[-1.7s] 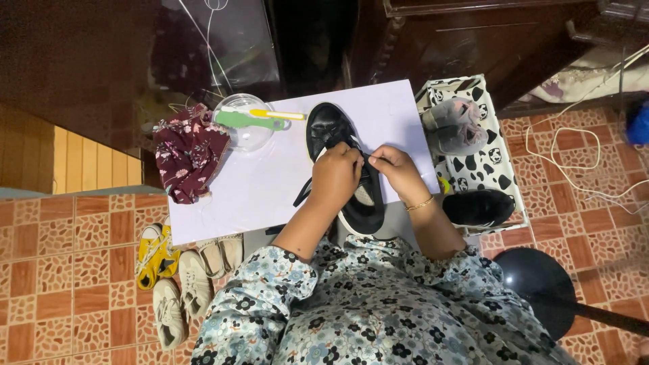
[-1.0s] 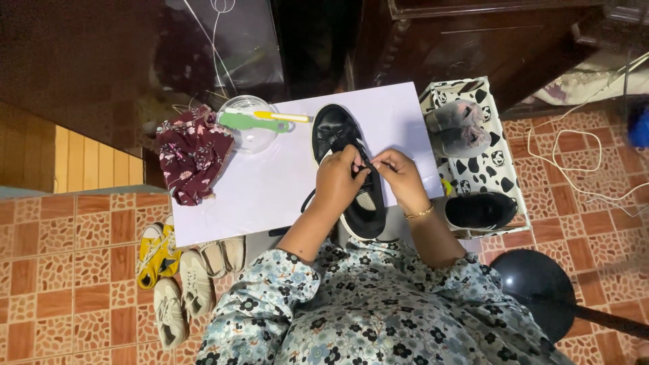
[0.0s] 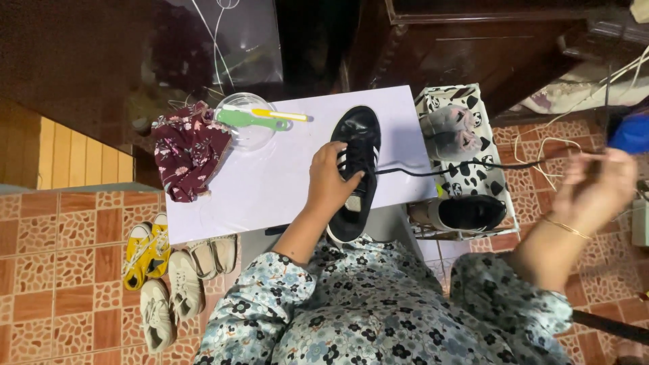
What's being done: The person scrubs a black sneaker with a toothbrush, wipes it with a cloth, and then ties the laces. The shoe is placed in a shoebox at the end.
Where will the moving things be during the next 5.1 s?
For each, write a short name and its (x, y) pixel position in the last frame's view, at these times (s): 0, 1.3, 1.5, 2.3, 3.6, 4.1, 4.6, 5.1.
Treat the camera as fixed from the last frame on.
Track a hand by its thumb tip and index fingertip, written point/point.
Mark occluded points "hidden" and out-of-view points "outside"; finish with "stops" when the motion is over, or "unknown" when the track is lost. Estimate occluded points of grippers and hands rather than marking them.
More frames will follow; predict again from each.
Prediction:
black shoelace: (406, 171) (352, 173) (354, 171) (363, 154) (371, 160) (365, 156) stops
left hand: (361, 176)/(346, 149) (309, 179)/(314, 186) (305, 176)/(311, 182) (366, 144)/(367, 139) (362, 157)/(367, 154) (370, 158)/(371, 155) (351, 151)/(357, 152) (360, 156)/(366, 148)
right hand: (606, 157)/(607, 156) (404, 173)/(394, 177) (402, 177)/(395, 180) (360, 160)/(356, 144) (395, 115)/(397, 93) (371, 162)/(361, 157) (375, 145)/(368, 150) (374, 148)/(365, 153)

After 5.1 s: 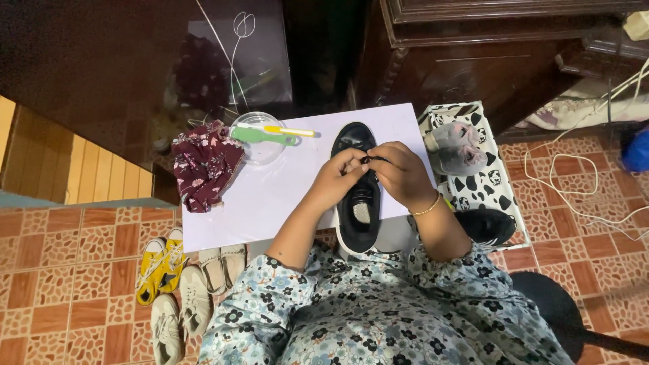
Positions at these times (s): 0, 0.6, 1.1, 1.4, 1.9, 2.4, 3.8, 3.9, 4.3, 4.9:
black shoelace: (364, 164) (363, 168) (359, 177) (360, 179) (361, 177) (361, 180) (363, 170) stops
left hand: (365, 166)/(370, 158) (339, 159)/(346, 161) (278, 173)/(276, 184) (278, 186)/(279, 197) (348, 186)/(350, 182) (346, 184)/(345, 185) (374, 165)/(375, 159) (368, 165)/(374, 159) (361, 171)/(365, 167) (362, 179)/(358, 169)
right hand: (377, 157)/(368, 162) (394, 156)/(392, 156) (457, 157)/(456, 161) (469, 166)/(468, 165) (379, 183)/(379, 181) (388, 180)/(391, 183) (363, 176)/(361, 159) (364, 171)/(360, 162) (365, 165)/(364, 159) (362, 174)/(360, 176)

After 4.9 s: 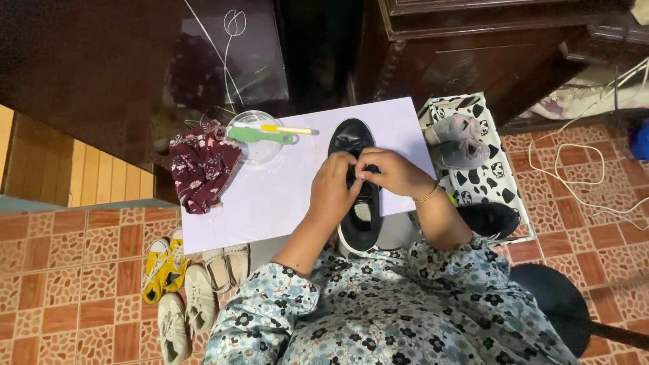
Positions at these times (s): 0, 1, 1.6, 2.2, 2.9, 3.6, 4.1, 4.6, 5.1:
left hand: (359, 178)/(355, 168) (356, 176)/(375, 161) (354, 177)/(365, 177) (354, 177)/(351, 177) (347, 179)/(349, 179) (334, 188)/(336, 185) (345, 188)/(349, 179) (344, 193)/(346, 181) (350, 191)/(354, 177)
right hand: (359, 173)/(357, 174) (364, 183)/(368, 143) (370, 175)/(363, 163) (360, 177)/(359, 169) (398, 166)/(398, 165) (402, 175)/(405, 170) (377, 183)/(371, 169) (373, 184)/(375, 178) (365, 201)/(361, 185)

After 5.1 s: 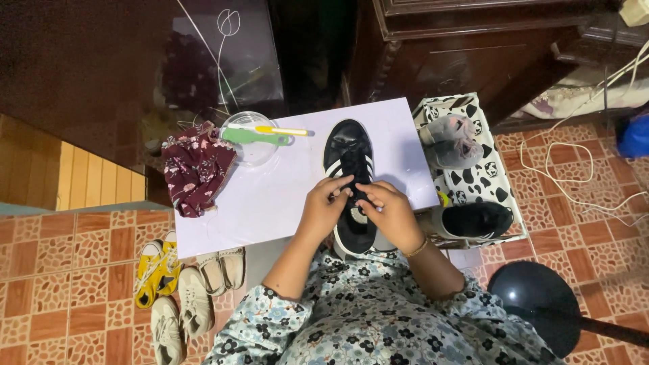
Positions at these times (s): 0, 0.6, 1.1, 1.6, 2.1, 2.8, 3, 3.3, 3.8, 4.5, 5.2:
black sneaker with white stripes: (351, 187) (352, 183) (353, 184) (353, 186) (352, 183) (344, 184) (338, 185) (335, 187) (336, 185) (340, 185) (465, 188)
black shoelace: (354, 178) (355, 179) (355, 178) (355, 177) (353, 173) (346, 175) (339, 175) (336, 176) (338, 177) (343, 172) (486, 160)
left hand: (346, 191)/(351, 177) (355, 202)/(351, 200) (351, 201)/(341, 196) (346, 201)/(343, 189) (342, 196)/(341, 179) (335, 195)/(329, 184) (333, 202)/(326, 194) (337, 213)/(328, 197) (336, 213)/(327, 197) (311, 238)/(315, 234) (309, 241)/(314, 238)
right hand: (362, 201)/(357, 185) (366, 206)/(366, 195) (369, 200)/(373, 193) (370, 192)/(374, 176) (371, 182)/(369, 170) (361, 193)/(367, 173) (356, 199)/(359, 174) (354, 194)/(358, 176) (353, 204)/(360, 179) (359, 256)/(358, 225) (483, 191)/(491, 177)

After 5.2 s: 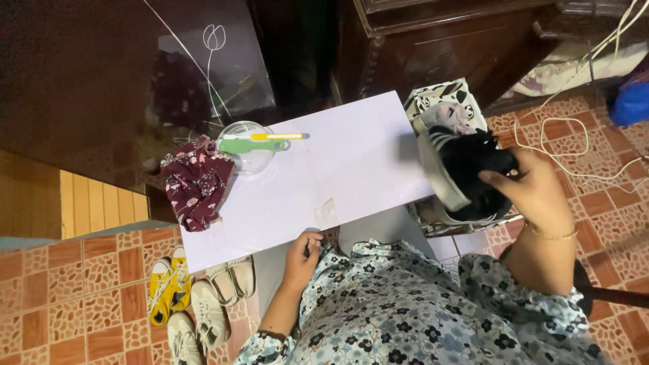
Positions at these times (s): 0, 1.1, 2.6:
black sneaker with white stripes: (469, 217) (469, 217) (498, 202)
right hand: (482, 176)/(489, 161) (449, 168)/(463, 169) (524, 185)/(529, 190)

